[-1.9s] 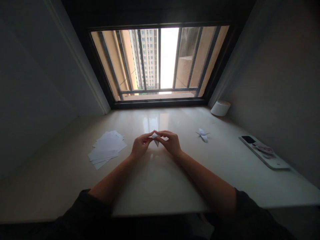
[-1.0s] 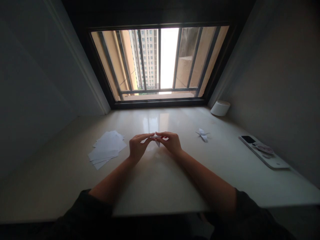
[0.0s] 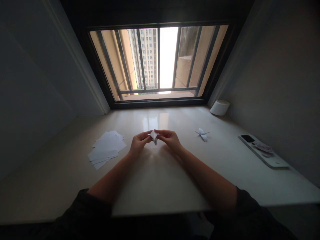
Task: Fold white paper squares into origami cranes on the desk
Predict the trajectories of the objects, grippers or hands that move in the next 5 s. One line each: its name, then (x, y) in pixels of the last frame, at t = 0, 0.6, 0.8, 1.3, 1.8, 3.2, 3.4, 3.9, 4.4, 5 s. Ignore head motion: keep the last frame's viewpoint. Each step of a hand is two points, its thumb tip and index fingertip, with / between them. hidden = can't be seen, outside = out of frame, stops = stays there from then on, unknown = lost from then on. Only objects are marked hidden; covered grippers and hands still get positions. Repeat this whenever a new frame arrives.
right hand: (157, 137)/(155, 131) (158, 137)/(156, 132) (157, 137)/(156, 129) (157, 137)/(155, 132) (156, 137)/(153, 134) (158, 134)/(157, 131) (158, 135)/(157, 132) (156, 136)/(154, 133) (155, 138)/(156, 141) (154, 139)/(155, 143)

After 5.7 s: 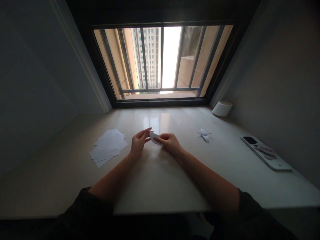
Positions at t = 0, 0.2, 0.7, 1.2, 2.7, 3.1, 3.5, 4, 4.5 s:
partly folded white origami paper: (155, 138) (155, 138) (155, 139) (154, 139) (154, 139) (157, 134) (156, 134) (156, 131) (153, 133)
left hand: (149, 130)/(151, 129) (148, 130)/(149, 130) (144, 128)/(146, 127) (150, 131)/(152, 132) (150, 131)/(152, 132) (153, 134)/(154, 133) (154, 135)/(154, 136) (155, 135)/(156, 133) (153, 133)/(155, 134)
right hand: (156, 139)/(158, 143) (155, 139)/(158, 144) (155, 139)/(159, 144) (155, 140)/(159, 144) (154, 140)/(154, 143) (158, 135)/(158, 138) (157, 135)/(156, 137) (159, 135)/(157, 130) (157, 138)/(155, 131)

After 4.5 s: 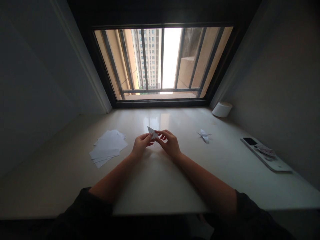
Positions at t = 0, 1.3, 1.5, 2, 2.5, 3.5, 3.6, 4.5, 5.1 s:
left hand: (153, 134)/(155, 135) (151, 132)/(153, 133) (150, 132)/(151, 132) (153, 134)/(150, 126) (153, 133)/(151, 127) (159, 140)/(160, 136) stops
right hand: (157, 138)/(155, 132) (155, 140)/(155, 133) (155, 141)/(153, 134) (156, 137)/(155, 137) (157, 136)/(156, 136) (161, 138)/(156, 131) (161, 138)/(155, 133) (160, 138)/(155, 133) (162, 135)/(161, 132)

